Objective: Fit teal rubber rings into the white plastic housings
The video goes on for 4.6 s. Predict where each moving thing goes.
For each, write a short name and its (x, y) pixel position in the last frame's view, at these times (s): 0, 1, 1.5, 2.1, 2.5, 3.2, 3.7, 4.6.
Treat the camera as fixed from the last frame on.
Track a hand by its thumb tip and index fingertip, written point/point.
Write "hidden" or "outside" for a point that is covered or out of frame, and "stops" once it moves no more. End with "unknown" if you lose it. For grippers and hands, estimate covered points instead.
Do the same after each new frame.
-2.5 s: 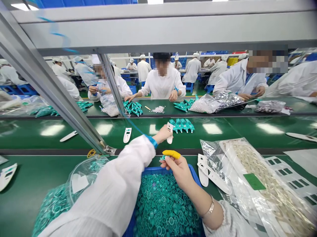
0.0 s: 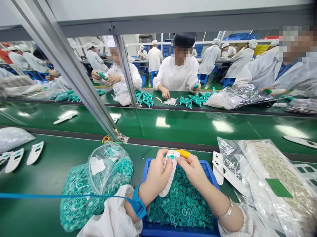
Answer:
white plastic housing: (168, 173) (170, 175) (170, 174) (173, 174) (166, 124) (143, 129) stops
white plastic housing: (218, 169) (218, 169) (218, 169) (218, 169) (222, 171) (184, 139) (163, 145) (175, 168)
teal rubber ring: (171, 157) (173, 156) (173, 155) (176, 157) (166, 116) (143, 124) stops
left hand: (170, 158)/(170, 154) (173, 161)/(170, 153) (175, 157)/(173, 152) (172, 158)/(175, 152) (165, 116)/(164, 114) (185, 147)/(183, 134) (166, 137)/(167, 133) (182, 151)/(181, 145)
right hand: (175, 157)/(172, 160) (175, 158)/(170, 159) (176, 158)/(173, 162) (175, 158)/(169, 160) (225, 165)/(223, 159) (190, 155)/(186, 148) (175, 178)/(175, 182) (184, 153)/(181, 149)

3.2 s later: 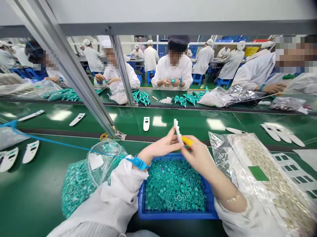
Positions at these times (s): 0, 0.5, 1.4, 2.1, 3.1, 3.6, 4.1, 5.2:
white plastic housing: (178, 134) (157, 139) (169, 157) (168, 160) (167, 156) (161, 151) (161, 161) (158, 141)
teal rubber ring: hidden hidden (173, 141) (173, 143) (166, 148) (160, 150) (167, 147) (160, 129)
left hand: (178, 140)/(177, 129) (161, 132)/(162, 128) (175, 142)/(175, 138) (175, 143)/(178, 141) unknown
right hand: (183, 147)/(180, 141) (171, 169)/(170, 173) (178, 144)/(175, 141) (178, 149)/(173, 142) (173, 150)/(170, 146) (167, 152)/(167, 147) (171, 149)/(170, 147) (181, 151)/(183, 132)

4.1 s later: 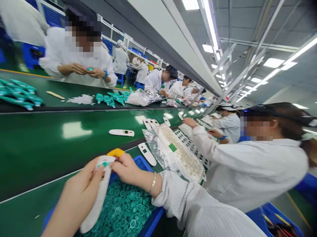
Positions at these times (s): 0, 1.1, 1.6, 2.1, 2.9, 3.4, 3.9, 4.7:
white plastic housing: (98, 192) (84, 166) (45, 161) (7, 155) stops
white plastic housing: (122, 133) (122, 133) (122, 133) (122, 133) (99, 162) (98, 177) (113, 177) (121, 177)
teal rubber ring: (105, 164) (83, 144) (49, 144) (16, 144) (16, 144) (16, 144) (16, 144) hidden
teal rubber ring: hidden hidden hidden hidden hidden hidden (124, 176) (117, 174)
left hand: (103, 166)/(106, 159) (86, 144)/(85, 133) unknown
right hand: (111, 166)/(109, 163) (131, 168)/(127, 141) unknown

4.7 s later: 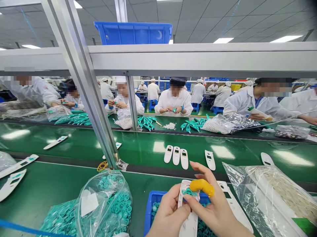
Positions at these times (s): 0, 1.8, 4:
white plastic housing: (189, 211) (70, 179) outside
bunch of three white plastic housings: (176, 156) (186, 163) (213, 181)
teal rubber ring: (189, 193) (77, 158) (168, 202)
left hand: (194, 200)/(195, 186) (75, 158)/(81, 150) (172, 195)/(178, 184)
right hand: (188, 190)/(189, 174) (177, 155)/(179, 152) (212, 199)/(207, 179)

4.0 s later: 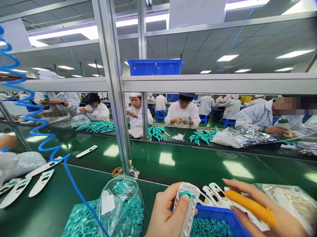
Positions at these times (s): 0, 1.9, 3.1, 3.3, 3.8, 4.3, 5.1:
white plastic housing: (185, 211) (164, 160) (132, 155) stops
white plastic housing: (204, 199) (196, 194) (154, 196) (155, 200) (173, 210) (180, 217) (187, 228)
teal rubber ring: (187, 194) hidden (149, 166) (149, 166) (149, 166) hidden hidden
teal rubber ring: hidden hidden hidden hidden (187, 207) (186, 193) (185, 203)
left hand: (188, 194)/(191, 189) (165, 155)/(162, 153) (161, 188)/(158, 178) (162, 190)/(159, 180) (187, 207)/(178, 195) (187, 204)/(176, 185) (186, 203)/(191, 199)
right hand: (223, 207)/(217, 187) (204, 201)/(197, 195) unknown

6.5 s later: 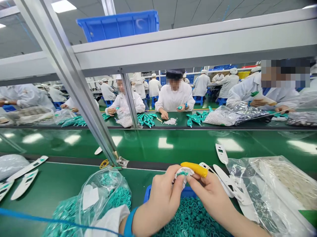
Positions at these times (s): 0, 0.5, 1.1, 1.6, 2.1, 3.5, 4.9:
white plastic housing: (183, 180) (155, 146) (118, 144) stops
white plastic housing: (222, 154) (214, 151) (164, 140) (147, 163) (163, 188) (178, 192) (145, 146)
teal rubber ring: (183, 174) (159, 154) (143, 141) (143, 141) (143, 141) hidden hidden
teal rubber ring: hidden hidden hidden hidden (173, 166) (180, 186) (147, 141)
left hand: (182, 176)/(185, 171) (157, 138)/(155, 138) (168, 135)/(169, 135) (153, 154)/(153, 147) (175, 187)/(175, 167) (172, 189)/(178, 174) (198, 182)/(206, 182)
right hand: (184, 173)/(175, 166) (209, 148)/(212, 150) (174, 151)/(172, 155) unknown

